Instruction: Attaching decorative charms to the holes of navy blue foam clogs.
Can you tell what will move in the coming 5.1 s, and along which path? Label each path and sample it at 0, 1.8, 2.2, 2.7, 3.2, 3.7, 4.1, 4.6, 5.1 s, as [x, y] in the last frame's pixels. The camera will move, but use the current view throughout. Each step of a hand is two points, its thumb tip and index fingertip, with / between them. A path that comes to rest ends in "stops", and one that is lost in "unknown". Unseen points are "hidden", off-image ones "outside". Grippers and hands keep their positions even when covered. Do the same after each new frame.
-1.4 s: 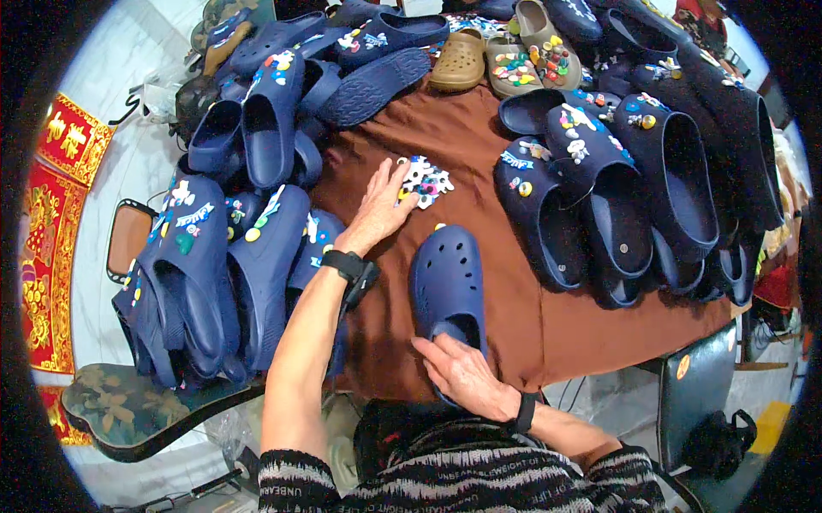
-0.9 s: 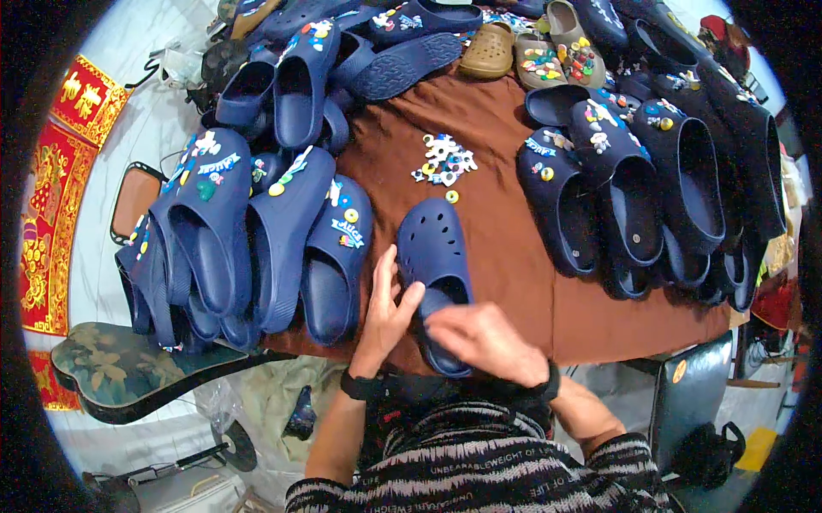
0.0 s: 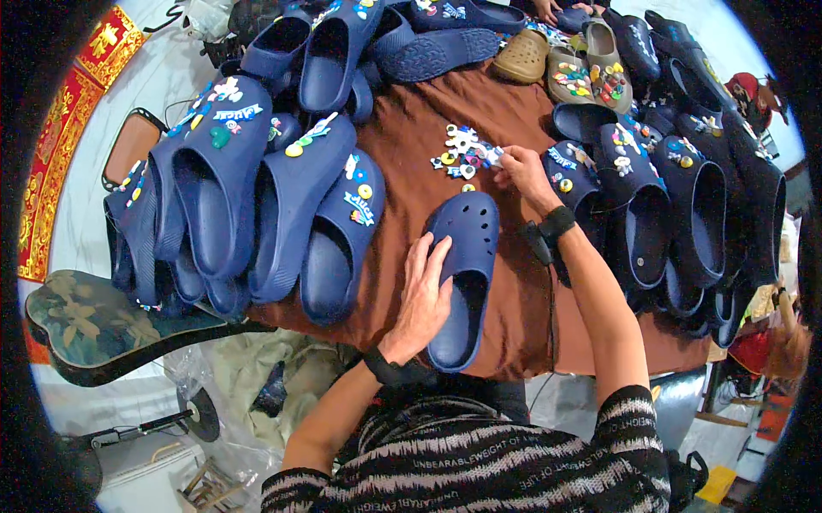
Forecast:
white and blue figure charm: [488, 155] [476, 200] [478, 206] stops
right hand: [499, 155]/[493, 159] [489, 196]/[502, 215] [484, 202]/[495, 192] [480, 198]/[491, 216] [480, 211]/[511, 231] [483, 209]/[494, 202] [482, 208]/[497, 206] [480, 207]/[495, 212] [466, 181]/[473, 171]

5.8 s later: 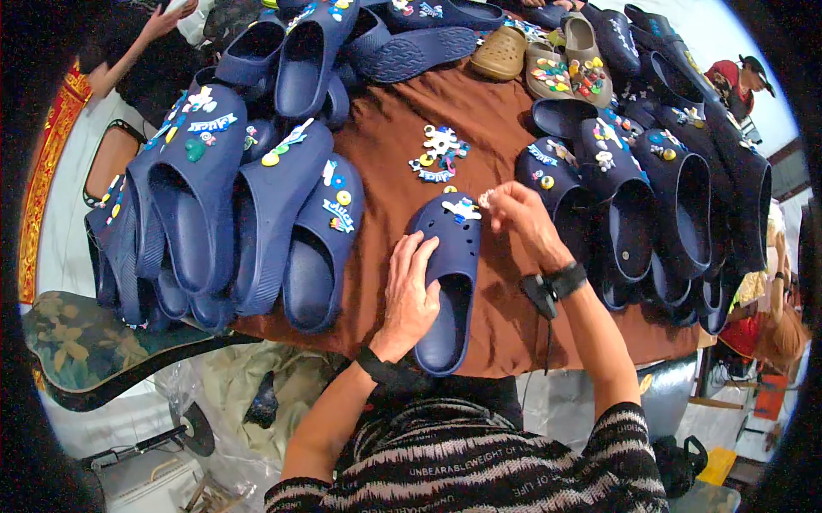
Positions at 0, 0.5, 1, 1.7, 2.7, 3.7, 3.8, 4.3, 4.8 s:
round white and pink charm: [485, 199] [469, 227] stops
left hand: [433, 282]/[435, 240] [432, 282]/[434, 240] [435, 279]/[435, 239] [447, 277]/[446, 235] [451, 276]/[450, 222] [445, 278]/[452, 224] [445, 278]/[452, 225] [449, 277]/[459, 226] [446, 276]/[457, 220]
right hand: [491, 194]/[489, 205] [471, 225]/[481, 234] [465, 227]/[478, 236] [464, 222]/[474, 232] [474, 221]/[479, 228] [471, 221]/[479, 235] [466, 225]/[481, 238] [468, 231]/[490, 229] [465, 227]/[460, 198]

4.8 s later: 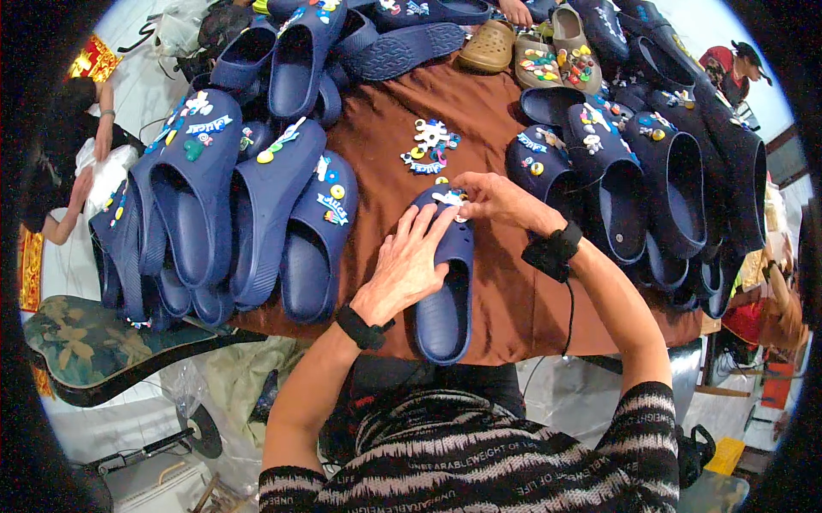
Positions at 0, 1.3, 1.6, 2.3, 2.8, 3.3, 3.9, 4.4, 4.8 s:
right hand: [456, 216]/[451, 188] [461, 211]/[465, 210] [463, 216]/[474, 214] [470, 223]/[484, 236] [461, 229]/[470, 236] [459, 227]/[471, 240] [473, 227]/[470, 227] [479, 236]/[473, 226] [475, 241]/[470, 234]

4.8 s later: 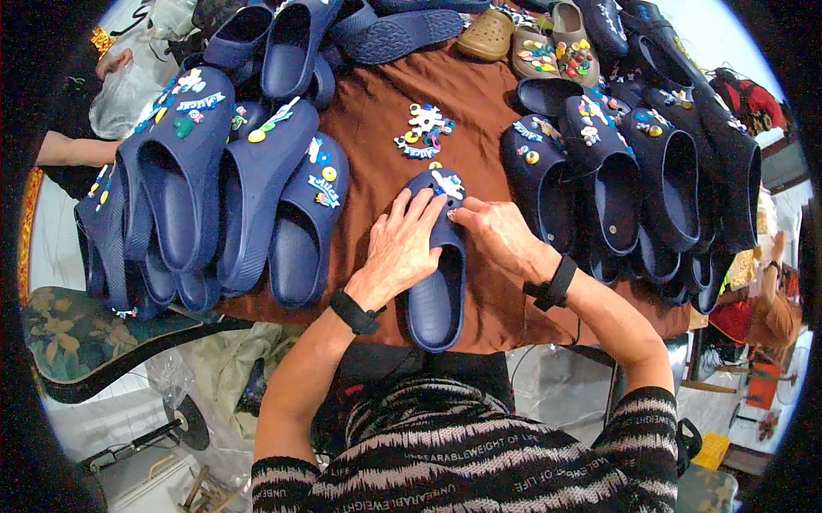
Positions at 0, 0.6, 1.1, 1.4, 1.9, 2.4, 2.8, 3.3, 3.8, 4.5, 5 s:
left hand: [430, 248]/[441, 197] [430, 246]/[440, 195] [428, 246]/[439, 197] [427, 245]/[438, 196] [430, 250]/[435, 212] stops
right hand: [468, 227]/[462, 220] [469, 217]/[464, 214] [472, 231]/[458, 217] [465, 230]/[448, 216] [459, 220]/[458, 207] [456, 216]/[462, 212] [456, 220]/[460, 215] [470, 223]/[460, 202] [469, 229]/[454, 217] [447, 136]/[447, 126] [480, 190]/[476, 192]

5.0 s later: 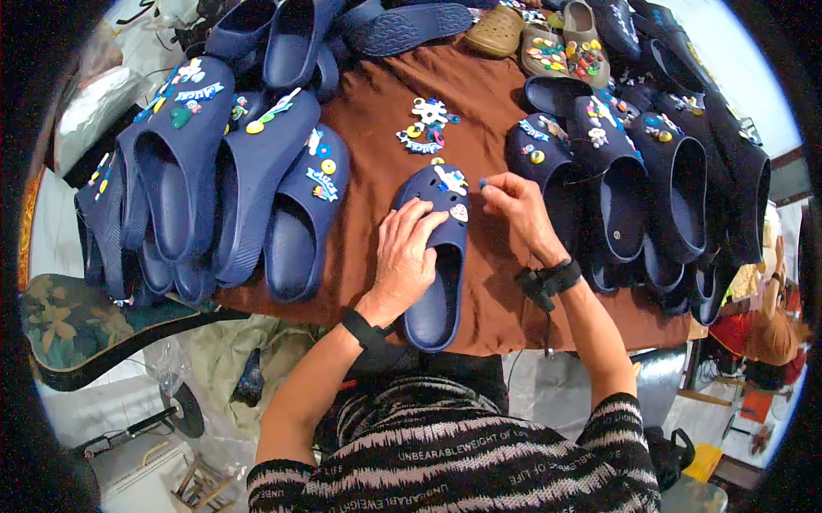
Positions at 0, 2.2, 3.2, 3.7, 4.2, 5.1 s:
small blue charm: [483, 183] [453, 198] stops
small green and pink charm: hidden hidden [451, 137] [475, 209] [467, 226] [465, 229]
right hand: [485, 189]/[481, 191] [474, 186]/[465, 179] [456, 136]/[458, 143] [484, 206]/[480, 210] [470, 220]/[471, 226] [458, 227]/[475, 236]

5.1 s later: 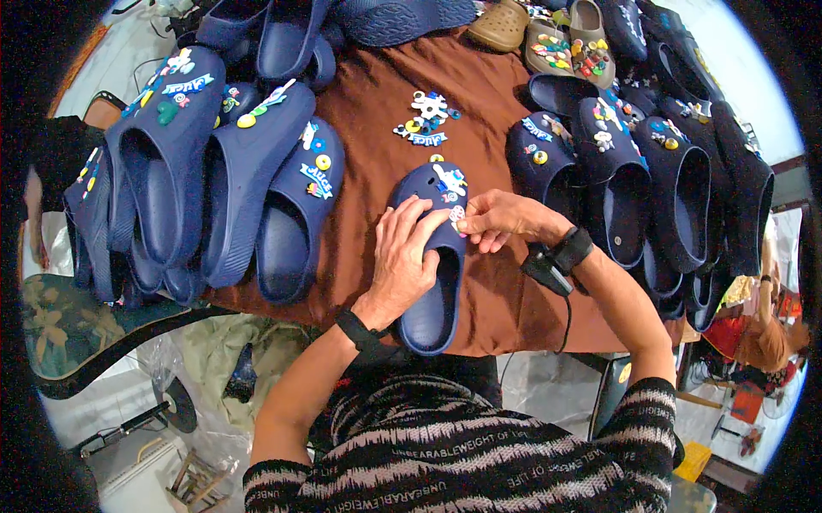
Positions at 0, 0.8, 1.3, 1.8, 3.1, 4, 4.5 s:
navy blue foam clog: [430, 254] [412, 247] [412, 247] [412, 247] [427, 260] stops
blue and white lettered banner charm: [426, 139] [426, 139] [426, 139] [426, 139] [413, 188] [419, 194] [421, 190]
left hand: [423, 248]/[442, 212] outside/[566, 505] outside/[539, 511] [429, 309]/[443, 258] [424, 278]/[407, 229] stops
right hand: [454, 227]/[470, 235] [459, 125]/[461, 113] [455, 126]/[456, 113] [456, 129]/[457, 121] [419, 190]/[422, 184] [424, 198]/[434, 174] [421, 190]/[430, 173]

